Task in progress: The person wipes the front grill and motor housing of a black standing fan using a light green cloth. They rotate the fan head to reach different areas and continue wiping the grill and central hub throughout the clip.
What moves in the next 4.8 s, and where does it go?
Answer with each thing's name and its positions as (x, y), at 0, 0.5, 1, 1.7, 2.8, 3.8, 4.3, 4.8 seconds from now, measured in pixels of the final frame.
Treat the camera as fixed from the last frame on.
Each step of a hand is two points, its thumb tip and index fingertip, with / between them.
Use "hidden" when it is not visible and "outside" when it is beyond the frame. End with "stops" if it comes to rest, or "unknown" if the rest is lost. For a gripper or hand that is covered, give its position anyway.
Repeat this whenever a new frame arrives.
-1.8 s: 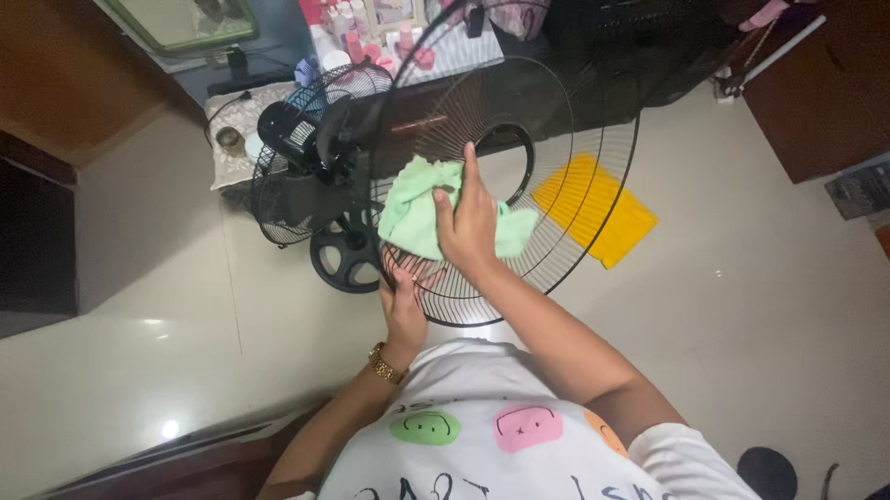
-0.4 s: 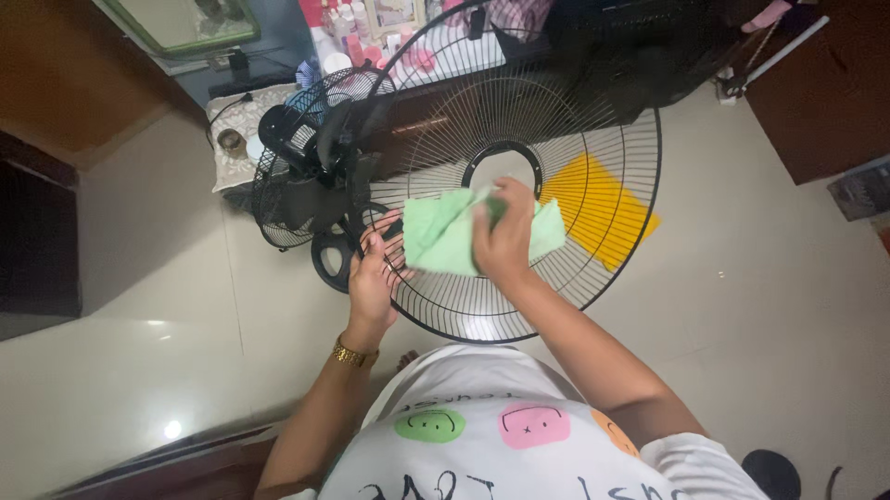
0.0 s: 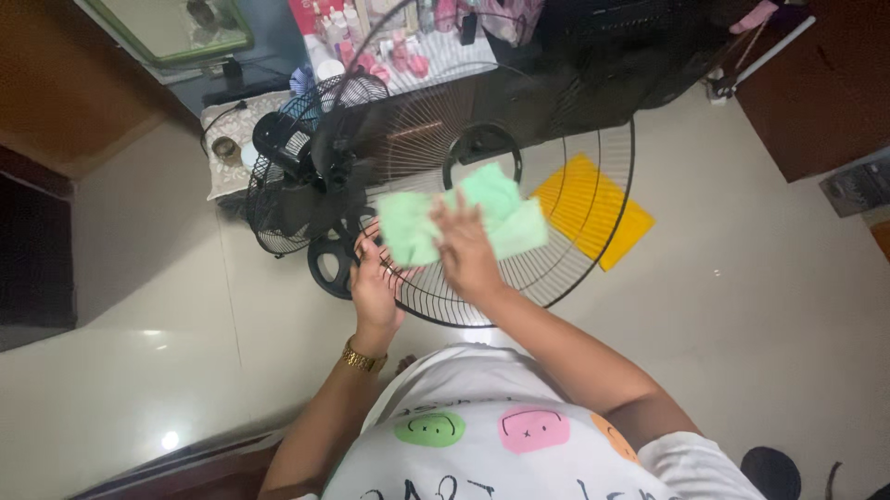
black wire fan grille: (483, 156) (471, 155) (486, 158) (506, 168) (515, 168) (518, 175) (520, 177) (498, 182)
light green cloth: (456, 218) (447, 197) (424, 218) (449, 240) (458, 226) (450, 184) (492, 128) (454, 247)
left hand: (365, 237)/(387, 226) (357, 245)/(377, 225) (367, 237)/(387, 229) (380, 237)/(401, 215) (382, 240)/(402, 218) (413, 237)/(403, 201) (429, 240)/(416, 203) (414, 244)/(401, 210)
right hand: (429, 245)/(421, 213) (470, 205)/(446, 175) (396, 266)/(376, 230) (447, 288)/(408, 271) (452, 268)/(421, 245) (419, 215)/(422, 167) (471, 162)/(470, 137) (449, 279)/(435, 259)

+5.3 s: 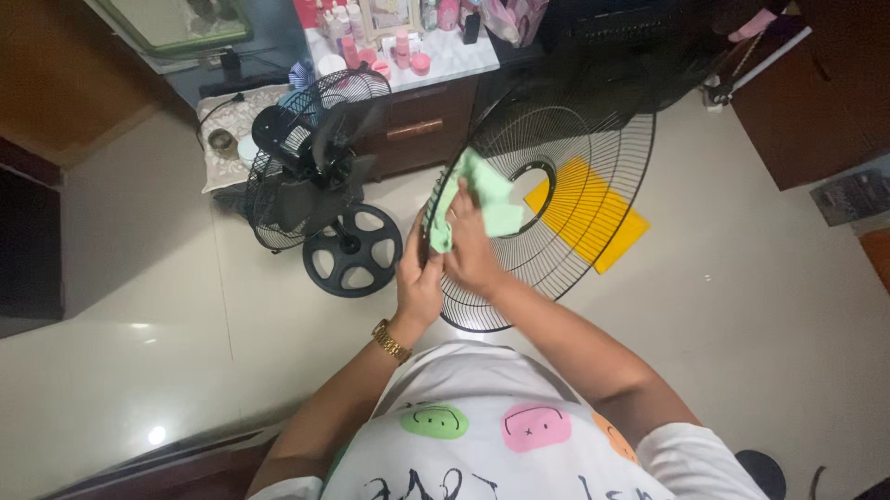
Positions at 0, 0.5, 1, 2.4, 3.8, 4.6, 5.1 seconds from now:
black wire fan grille: (533, 194) (536, 189) (500, 179) (508, 163) (553, 173) (523, 147) (505, 143)
light green cloth: (476, 199) (509, 132) (476, 190) (451, 199) (501, 187) (475, 203) (461, 199)
left hand: (435, 242)/(424, 208) (420, 235)/(422, 208) (390, 235)/(391, 211) (392, 225)/(392, 196) (426, 232)/(426, 206) (407, 231)/(404, 202) (393, 229)/(390, 200)
right hand: (451, 231)/(449, 189) (495, 176)/(510, 136) (506, 223)/(488, 185) (443, 243)/(441, 199) (505, 201)/(512, 170) (477, 247)/(472, 228) (474, 235)/(466, 196)

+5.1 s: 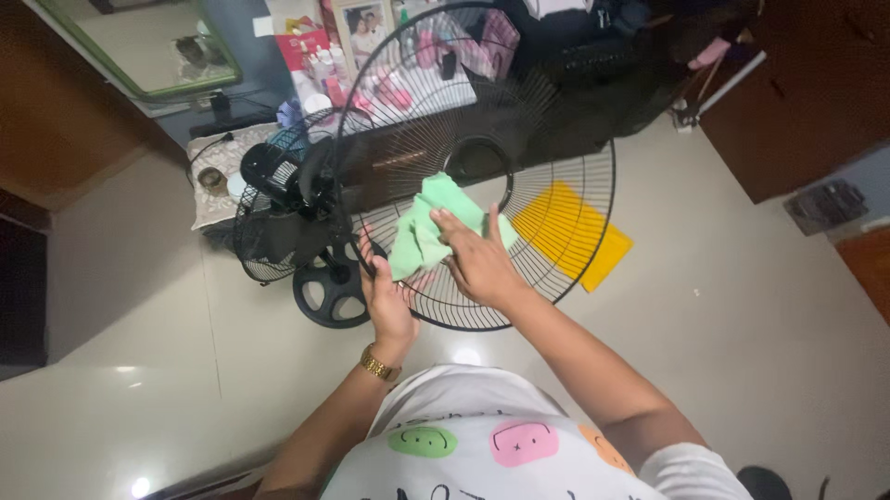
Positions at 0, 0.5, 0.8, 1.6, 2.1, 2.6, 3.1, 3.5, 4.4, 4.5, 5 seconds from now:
black wire fan grille: (476, 171) (510, 164) (497, 177) (480, 154) (468, 157) (470, 148) (469, 141) (480, 153) (485, 157) (492, 156) (491, 176)
light green cloth: (438, 225) (456, 205) (453, 233) (422, 229) (417, 254) (446, 221) (469, 178) (421, 238) (488, 195) (492, 197) (420, 234)
left hand: (373, 256)/(370, 229) (380, 247)/(392, 219) (358, 199)/(384, 184) (358, 228)/(377, 201) (357, 234)/(375, 209) (348, 232)/(373, 207) (344, 234)/(369, 206) (358, 231)/(378, 204) (359, 245)/(383, 217) (362, 245)/(386, 216) (381, 251)/(399, 238)
right hand: (453, 259)/(443, 222) (471, 225)/(480, 202) (473, 246)/(471, 222) (431, 260)/(423, 234) (447, 267)/(417, 242) (483, 239)/(463, 209) (492, 218)/(485, 181) (426, 274)/(407, 255) (508, 182)/(481, 170) (522, 181)/(494, 164) (408, 262)/(409, 210)

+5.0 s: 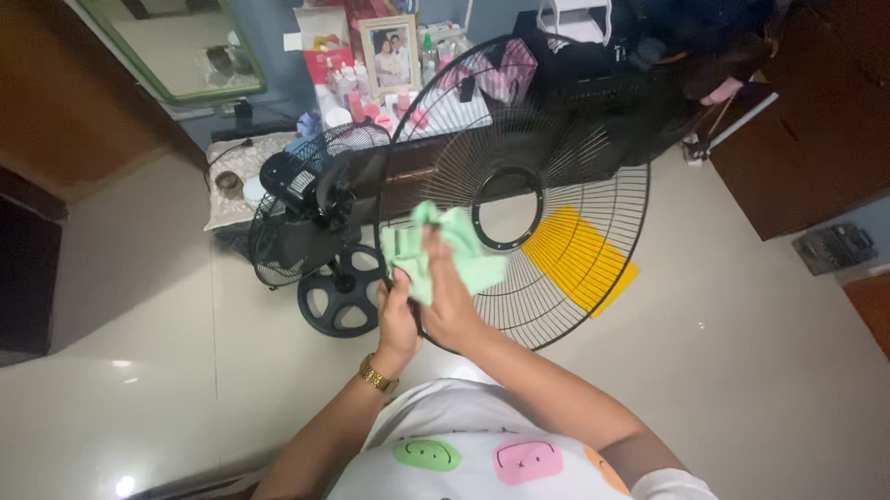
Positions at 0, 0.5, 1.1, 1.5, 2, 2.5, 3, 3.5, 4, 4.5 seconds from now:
black wire fan grille: (510, 200) (491, 201) (507, 203) (541, 194) (545, 176) (490, 136) (507, 138) (528, 156) (519, 163) (520, 165)
light green cloth: (438, 253) (499, 215) (466, 229) (487, 224) (491, 218) (487, 249) (453, 246) (454, 238) (566, 158) (455, 205)
left hand: (398, 267)/(416, 255) (382, 268)/(400, 244) (404, 275)/(417, 251) (390, 253)/(411, 223) (395, 220)/(418, 199) (347, 223)/(375, 189) (362, 223)/(388, 190) (387, 231)/(411, 208) (382, 234)/(409, 208) (391, 239)/(416, 214)
right hand: (424, 280)/(429, 229) (523, 232)/(538, 211) (472, 246)/(480, 223) (489, 239)/(492, 217) (477, 243)/(465, 203) (517, 273)/(501, 256) (486, 270)/(468, 238) (441, 261)/(421, 223) (541, 171)/(573, 131) (482, 238)/(452, 208)

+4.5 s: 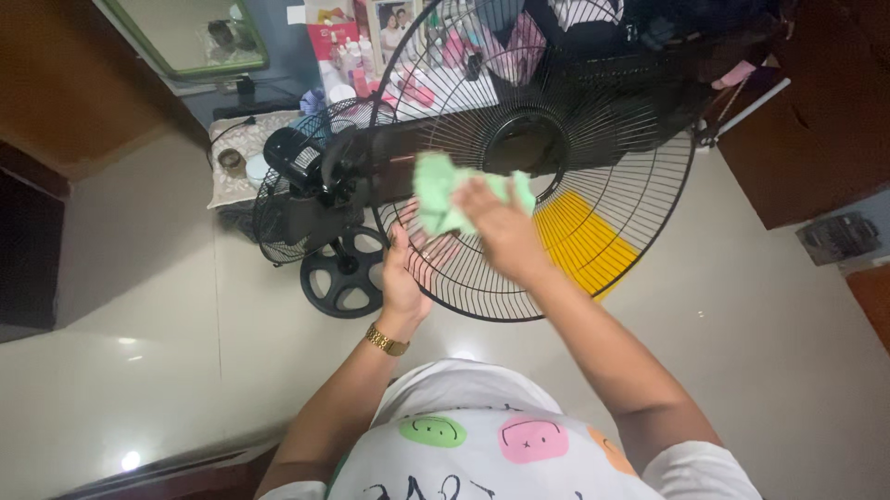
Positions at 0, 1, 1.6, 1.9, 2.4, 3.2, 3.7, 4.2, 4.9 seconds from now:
black wire fan grille: (527, 154) (517, 155) (523, 146) (535, 168) (522, 169) (515, 169) (539, 185) (541, 178) (530, 189)
light green cloth: (459, 194) (475, 203) (469, 184) (570, 177) (459, 229) (511, 196) (461, 234) (534, 214) (451, 245)
left hand: (394, 228)/(420, 203) (390, 229)/(413, 202) (391, 235)/(413, 205) (396, 239)/(420, 211) (392, 241)/(419, 224) (388, 239)/(411, 214) (402, 235)/(426, 223) (409, 238)/(427, 212) (404, 243)/(429, 227)
right hand: (486, 228)/(456, 197) (482, 247)/(453, 220) (493, 207)/(463, 178) (576, 176)/(603, 138) (442, 273)/(419, 243) (530, 203)/(518, 186) (442, 259)/(429, 248) (509, 228)/(509, 188) (466, 267)/(437, 247)

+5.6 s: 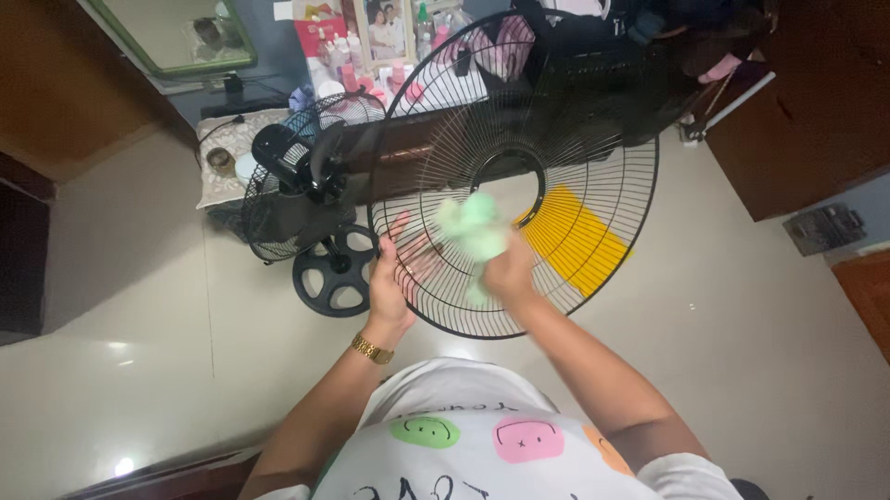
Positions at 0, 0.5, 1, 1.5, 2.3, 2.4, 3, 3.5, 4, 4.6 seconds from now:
black wire fan grille: (510, 182) (510, 178) (539, 187) (533, 187) (557, 209) (555, 213) (537, 194) (546, 194) (559, 181) (571, 175)
light green cloth: (473, 233) (446, 248) (477, 193) (539, 193) (468, 234) (464, 234) (454, 242) (453, 227) (513, 197) (482, 210)
left hand: (382, 240)/(406, 217) (391, 230)/(411, 208) (402, 233)/(426, 212) (399, 235)/(424, 215) (435, 245)/(452, 236) (431, 245)/(450, 237) (414, 234)/(436, 219) (409, 231)/(439, 219) (406, 221)/(435, 201) (416, 229)/(445, 207)
right hand: (487, 240)/(478, 225) (453, 269)/(440, 252) (455, 227)/(477, 191) (510, 217)/(530, 198) (450, 268)/(452, 239) (455, 271)/(449, 244) (461, 278)/(453, 250) (448, 268)/(442, 241) (501, 233)/(511, 203) (463, 242)/(470, 203)

